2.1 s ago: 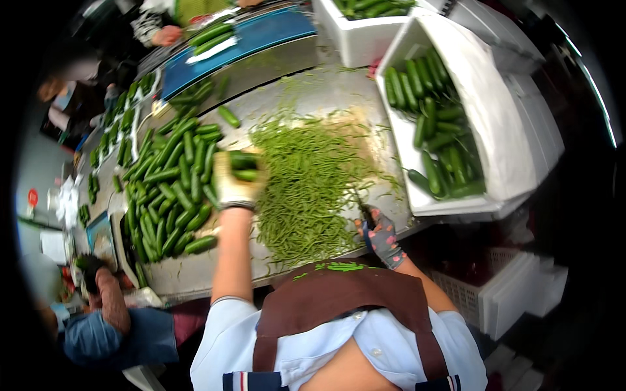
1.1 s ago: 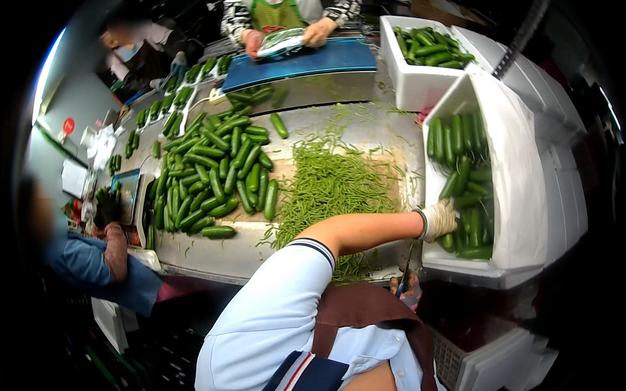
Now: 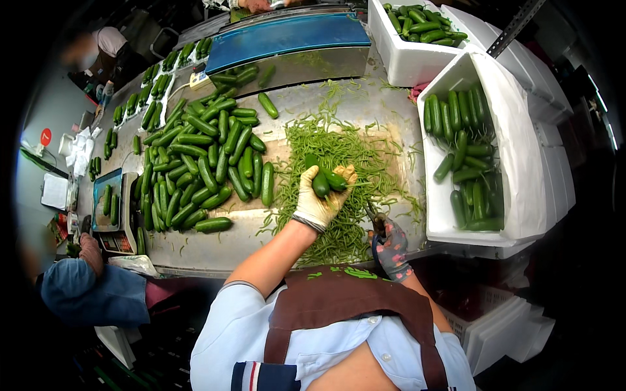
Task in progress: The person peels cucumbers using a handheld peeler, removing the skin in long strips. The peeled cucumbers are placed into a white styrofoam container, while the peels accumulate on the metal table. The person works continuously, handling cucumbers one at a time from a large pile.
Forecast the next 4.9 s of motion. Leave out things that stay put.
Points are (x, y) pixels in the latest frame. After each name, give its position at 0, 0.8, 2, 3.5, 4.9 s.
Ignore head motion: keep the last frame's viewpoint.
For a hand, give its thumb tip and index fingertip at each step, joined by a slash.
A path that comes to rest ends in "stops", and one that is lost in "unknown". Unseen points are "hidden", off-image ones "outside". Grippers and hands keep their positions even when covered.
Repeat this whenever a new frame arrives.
blue-handled scissors: (376, 223) (365, 228) (384, 218) (534, 274) (545, 197)
white styrofoam box: (477, 154) (477, 154) (477, 154) (477, 154) (467, 170)
handful of cucumbers: (325, 179) (342, 190) (239, 158) hidden hidden
left hand: (315, 165)/(338, 167) (334, 174)/(355, 178) (238, 162)/(246, 150) (431, 194)/(449, 187) (383, 187)/(372, 157)
right hand: (372, 235)/(379, 220) (363, 239)/(368, 222) (389, 224)/(383, 211) (536, 269)/(536, 253) (555, 205)/(543, 194)

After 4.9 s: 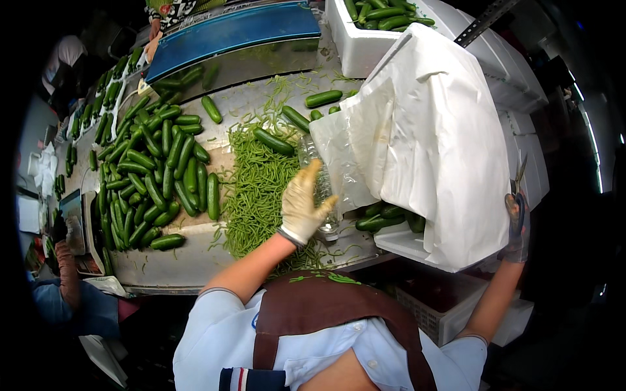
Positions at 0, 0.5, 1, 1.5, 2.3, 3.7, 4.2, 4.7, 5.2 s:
blue-handled scissors: (517, 195) (507, 186) (502, 187) (521, 245) (529, 316) (402, 284) (375, 279) (372, 262) (369, 241)
white styrofoam box: (430, 166) (435, 155) (426, 214) (434, 142) stops
white paper liner: (430, 142) (420, 136) (441, 139) (464, 139) (526, 268) hidden hidden hidden hidden
clear plastic bottle: (321, 191) (315, 201) (331, 158) (422, 240) (501, 315) hidden hidden hidden hidden
handful of three cucumbers: hidden hidden hidden hidden hidden hidden (379, 207) (385, 192) (316, 242)
left hand: (332, 194)/(317, 163) (321, 172)/(285, 141) (299, 113)/(330, 104) (450, 148)/(473, 147) (538, 284)/(537, 290) (341, 258)/(345, 253) (360, 218)/(358, 195) (387, 210)/(394, 175) (313, 253)/(334, 223)
right hand: (529, 205)/(515, 193) (510, 184)/(502, 173) (497, 187)/(504, 172) (501, 221)/(504, 188) (530, 312)/(540, 311) (407, 294)/(396, 283) (371, 290)/(375, 273) (375, 258)/(377, 244) (362, 253)/(359, 240)

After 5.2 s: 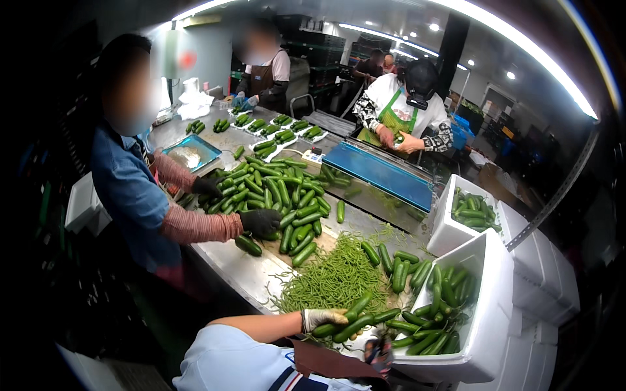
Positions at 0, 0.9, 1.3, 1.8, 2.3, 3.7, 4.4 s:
blue-handled scissors: (378, 347) (338, 309) (384, 301) (355, 309) (355, 323) (346, 313) (361, 311)
handful of three cucumbers: (347, 321) (317, 326) (324, 296) (329, 288) (320, 289) (346, 278) (346, 286)
left hand: (345, 320)/(365, 320) (316, 316)/(348, 325) (318, 301)/(339, 280) (322, 307)/(342, 271) (309, 291)/(343, 283) (344, 272)/(354, 270) (341, 290)/(350, 284)
right hand: (369, 351)/(371, 344) (332, 316)/(335, 301) (384, 303)/(376, 297) (358, 302)/(354, 293) (349, 327)/(355, 316) (345, 314)/(348, 302) (350, 312)/(367, 301)

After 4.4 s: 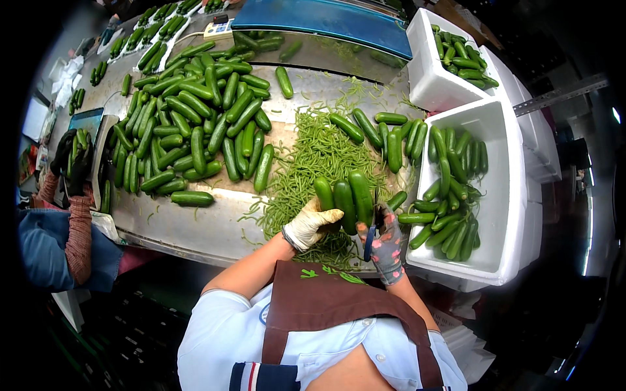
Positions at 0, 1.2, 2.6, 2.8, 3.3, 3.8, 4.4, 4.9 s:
blue-handled scissors: (373, 223) (374, 229) (363, 239) (374, 242) (379, 239) (369, 247) (374, 266) (390, 271)
long green cucumber: hidden hidden (392, 112) (389, 123) (382, 181) (369, 219) hidden hidden
left hand: (342, 213)/(347, 193) (332, 209)/(347, 202) (401, 101)/(404, 107) (393, 105)/(406, 112) (384, 181)/(390, 162) (377, 239)/(389, 220) (295, 124)/(289, 95) (409, 229)/(432, 192)
right hand: (361, 232)/(374, 205) (386, 219)/(362, 218) (367, 242)/(349, 239) (374, 252)/(372, 231) (396, 233)/(376, 233) (375, 253)/(363, 248) (380, 265)/(367, 258) (396, 273)/(382, 265)

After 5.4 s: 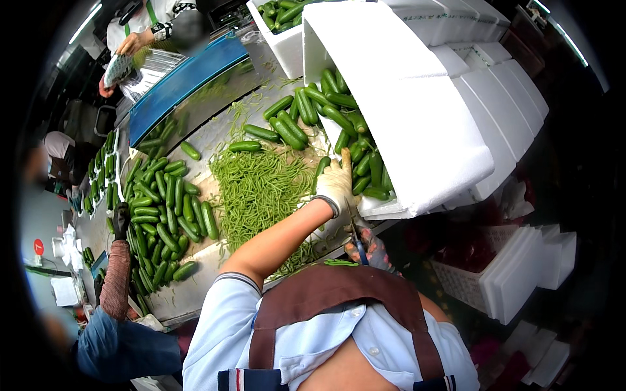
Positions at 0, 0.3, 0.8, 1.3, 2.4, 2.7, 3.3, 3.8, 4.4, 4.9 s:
blue-handled scissors: (356, 239) (356, 236) (340, 233) (335, 232) (326, 246) (329, 247) (323, 241) (334, 239) (334, 223) (340, 225)
handful of three cucumbers: (356, 182) (345, 180) (295, 209) (295, 220) (252, 200) (264, 205) (148, 213) hidden hidden hidden
pair of cucumbers: (289, 131) (289, 131) (289, 131) (289, 131) (289, 131) (289, 131) (289, 131) (293, 138) (284, 164) (288, 201)
left hand: (357, 196)/(340, 148) (341, 202)/(332, 151) (300, 237)/(274, 182) (293, 245)/(276, 193) (220, 207)/(265, 185) (237, 213)/(284, 187) (136, 211)/(141, 211) (283, 147)/(296, 116) (280, 178)/(276, 153) (285, 215)/(282, 191)
right hand: (368, 231)/(347, 244) (367, 230)/(346, 243) (337, 247)/(345, 226) (333, 243)/(335, 225) (324, 258)/(318, 251) (328, 256)/(320, 247) (326, 250)/(324, 242) (335, 231)/(328, 240) (341, 207)/(328, 211) (336, 231)/(339, 215)

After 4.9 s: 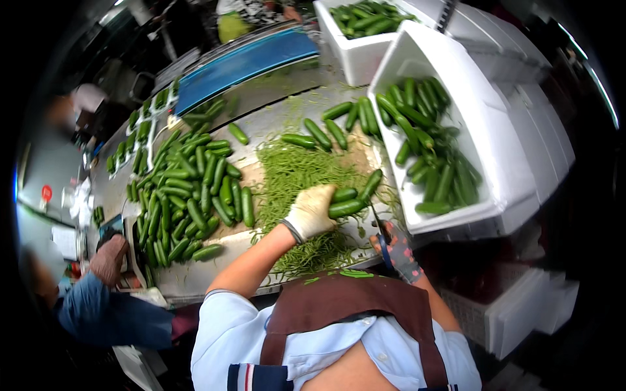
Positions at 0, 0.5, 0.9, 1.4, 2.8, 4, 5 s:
blue-handled scissors: (381, 237) (388, 233) (375, 242) (369, 239) (368, 236) (373, 244) (376, 223)
pair of cucumbers: (344, 202) (281, 200) (189, 179) hidden hidden hidden hidden
pair of cucumbers: (308, 138) (308, 138) (308, 138) (316, 139) (339, 210) hidden hidden
pair of cucumbers: (336, 122) (336, 122) (336, 122) (336, 122) (336, 122) (344, 124) (337, 178)
left hand: (336, 215)/(338, 191) (290, 196)/(307, 189) (180, 178)/(201, 171) (299, 147)/(306, 135) (334, 227)/(333, 197) (339, 143)/(352, 129) (333, 192)/(339, 182)
right hand: (377, 241)/(381, 227) (393, 226)/(382, 228) (376, 230)/(366, 237) (368, 243)/(361, 235) (367, 238)/(367, 227) (378, 241)/(367, 248) (381, 210)/(367, 219)

